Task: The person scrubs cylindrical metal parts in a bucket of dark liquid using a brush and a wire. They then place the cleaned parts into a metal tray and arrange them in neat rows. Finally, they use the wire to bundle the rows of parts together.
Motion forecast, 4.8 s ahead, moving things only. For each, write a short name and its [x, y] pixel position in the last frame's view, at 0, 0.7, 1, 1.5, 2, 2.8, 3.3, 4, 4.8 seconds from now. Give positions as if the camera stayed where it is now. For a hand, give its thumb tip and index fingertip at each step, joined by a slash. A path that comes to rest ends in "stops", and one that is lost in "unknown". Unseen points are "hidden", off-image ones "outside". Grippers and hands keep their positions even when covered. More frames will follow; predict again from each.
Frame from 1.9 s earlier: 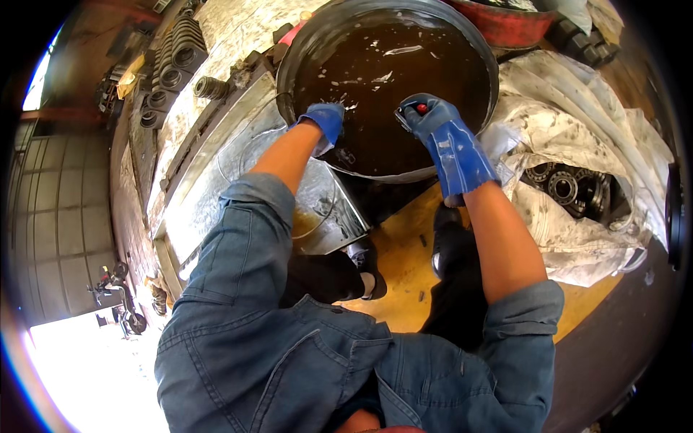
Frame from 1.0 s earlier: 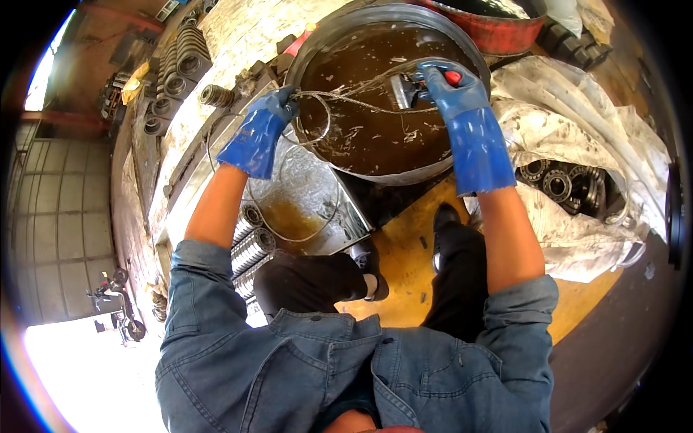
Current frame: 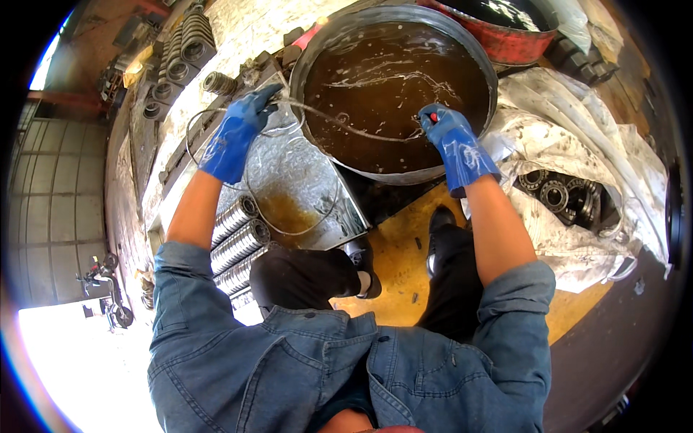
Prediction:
paintbrush with red-tipped handle: [427, 122] [411, 139] [400, 145] [410, 147] [414, 142] [391, 136] [411, 130] [412, 108] [399, 93]
steel wire cable with looped end: [284, 117] [281, 159] [272, 147] [277, 149] [264, 154] [274, 156] [283, 150] [304, 149] [325, 142]
left hand: [275, 108]/[278, 86] [321, 122]/[319, 106] [353, 160]/[346, 157] [367, 143]/[366, 144] [358, 152]/[363, 146] [364, 168]/[364, 168] [375, 169]/[377, 165] [371, 124]/[375, 119] [377, 134]/[387, 127]
right hand: [421, 117]/[421, 113] [406, 143]/[408, 143] [397, 149]/[398, 148] [412, 143]/[410, 140] [409, 145]/[405, 142] [387, 145]/[384, 141] [398, 134]/[395, 134] [426, 94]/[424, 93] [428, 90]/[423, 85]

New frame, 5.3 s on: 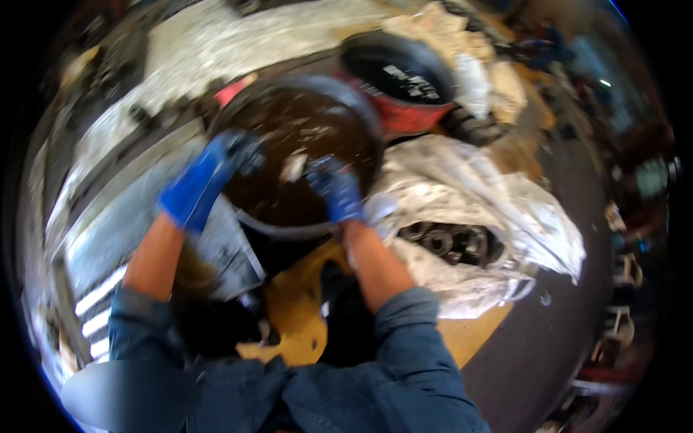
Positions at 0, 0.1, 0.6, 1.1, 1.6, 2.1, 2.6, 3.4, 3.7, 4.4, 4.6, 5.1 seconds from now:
paintbrush with red-tipped handle: [304, 169] [314, 168] [310, 157] [296, 175] [286, 192] [304, 193] [316, 184] [281, 160] [311, 145] [331, 175] [330, 168] [328, 176]
steel wire cable with looped end: [222, 179] [232, 158] [218, 167] [215, 209] [206, 209] [214, 220] [209, 205] [229, 206] [225, 210] [193, 185] [189, 185] [197, 175]
left hand: [254, 147]/[259, 151] [251, 128]/[258, 123] [231, 121]/[249, 120] [228, 198]/[244, 192] [219, 209]/[201, 212] [248, 188]/[234, 182] [270, 203]/[268, 205] [223, 212]/[237, 211] [214, 220]/[227, 222] [176, 202]/[182, 191] [185, 205]/[187, 191] [184, 194]/[198, 177]
right hand: [327, 163]/[323, 162] [338, 163]/[335, 161] [343, 151]/[337, 148] [314, 162]/[311, 160] [285, 194]/[281, 188] [302, 195]/[298, 191] [313, 183]/[310, 176] [301, 158]/[296, 152] [336, 155]/[333, 151] [339, 166]/[338, 167] [340, 157]/[339, 158] [340, 159]/[344, 154]

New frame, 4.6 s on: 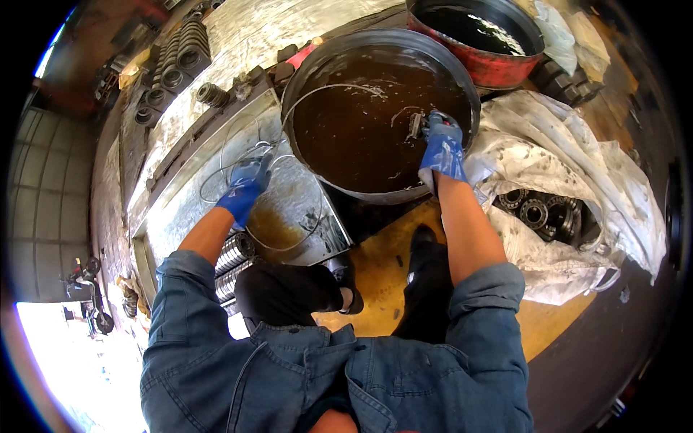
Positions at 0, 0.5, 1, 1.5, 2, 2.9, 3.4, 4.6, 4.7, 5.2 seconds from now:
paintbrush with red-tipped handle: [421, 126] [419, 134] [410, 164] [396, 108] [356, 129] [424, 117] [408, 90] [380, 150] [378, 155] [388, 112]
steel wire cable with looped end: [271, 152] [274, 141] [271, 141] [277, 149] [269, 152] [288, 126] [271, 132] [258, 149] [257, 149] [265, 158]
left hand: [267, 172]/[269, 157] [262, 161]/[275, 143] [251, 156]/[260, 139] [292, 165]/[280, 148] [284, 169]/[269, 164] [300, 106]/[305, 99] [292, 109]/[299, 100] [232, 98]/[245, 83] [227, 108]/[241, 93] [230, 121]/[210, 103]
right hand: [431, 112]/[430, 114] [432, 116]/[435, 109] [408, 124]/[406, 131] [382, 70]/[392, 77] [350, 125]/[355, 114] [457, 101]/[456, 102] [452, 97]/[446, 92] [369, 121]/[376, 122] [363, 127]/[371, 132] [387, 113]/[395, 116]

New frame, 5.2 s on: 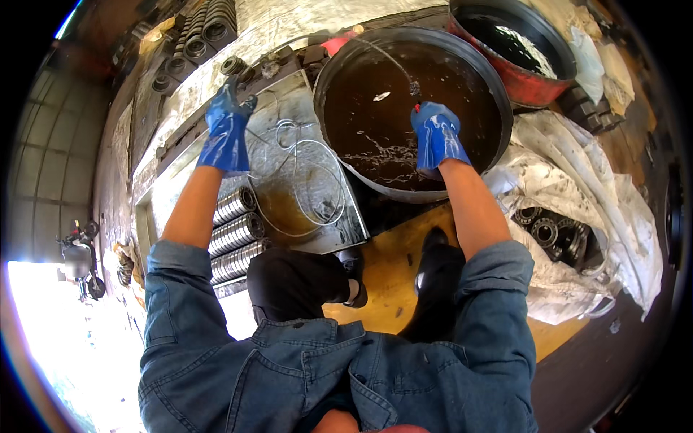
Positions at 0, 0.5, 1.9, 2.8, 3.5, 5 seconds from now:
paintbrush with red-tipped handle: [418, 110] [436, 137] [415, 136] [409, 145] [423, 145] [406, 129]
steel wire cable with looped end: [287, 141] [293, 136] [304, 152] [304, 148] [308, 147] [299, 151]
left hand: [253, 98]/[234, 78] [352, 116]/[361, 94] [352, 146]/[361, 137] [347, 155]/[366, 150] [352, 151]/[363, 142] [369, 154]/[379, 142]
right hand: [417, 112]/[423, 115] [407, 132]/[407, 129] [425, 114]/[423, 113] [416, 123]/[413, 126] [430, 120]/[429, 121] [429, 115]/[424, 110]

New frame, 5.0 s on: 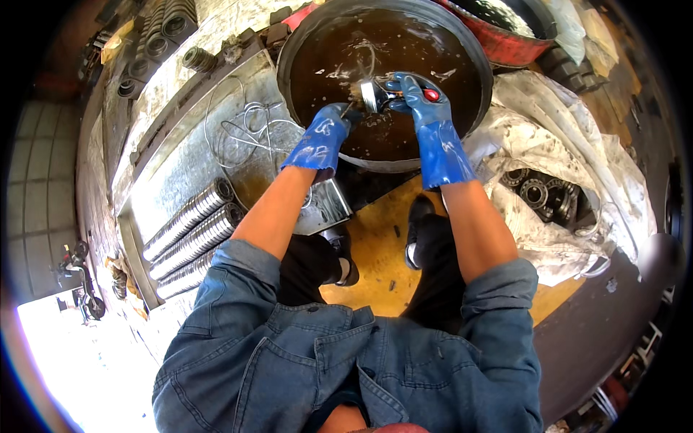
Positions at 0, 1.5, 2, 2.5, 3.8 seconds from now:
paintbrush with red-tipped handle: [381, 96] [423, 116] [398, 116] [408, 96] [417, 103]
steel wire cable with looped end: [271, 132] [283, 124] [288, 129] [286, 134] [275, 128]
left hand: [345, 126]/[354, 114] [299, 113]/[324, 105] [314, 124]/[332, 117] [380, 130]/[367, 121] [332, 121]/[332, 124]
right hand: [405, 79]/[399, 76] [430, 96]/[427, 102] [422, 94]/[416, 101] [425, 82]/[421, 88] [420, 87]/[416, 86]

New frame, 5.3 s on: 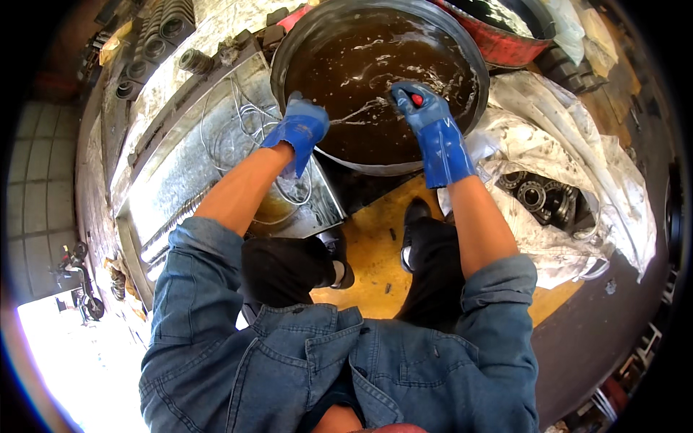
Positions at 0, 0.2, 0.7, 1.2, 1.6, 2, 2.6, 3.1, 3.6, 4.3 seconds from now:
paintbrush with red-tipped handle: [401, 103] [408, 104] [407, 92] [436, 76] [422, 87] [409, 94] [419, 114] [396, 113] [388, 110] [379, 143]
steel wire cable with looped end: [271, 130] [272, 127] [268, 126] [265, 134] [251, 147] [249, 168] [242, 167] stops
left hand: [315, 124]/[316, 127] [320, 126]/[320, 122] [331, 113]/[324, 119] [295, 118]/[291, 119] [243, 127]/[238, 129] [200, 178]/[192, 171] [241, 320]/[236, 322] [261, 347]/[265, 347] [233, 343]/[233, 341] [167, 184]/[151, 167]
right hand: [398, 94]/[397, 87] [409, 92]/[409, 88] [445, 85]/[438, 83] [476, 81]/[471, 77] [454, 76]/[448, 72] [410, 92]/[407, 80] [413, 110]/[407, 100] [399, 113]/[392, 104] [399, 137]/[391, 126] [372, 174]/[364, 167]

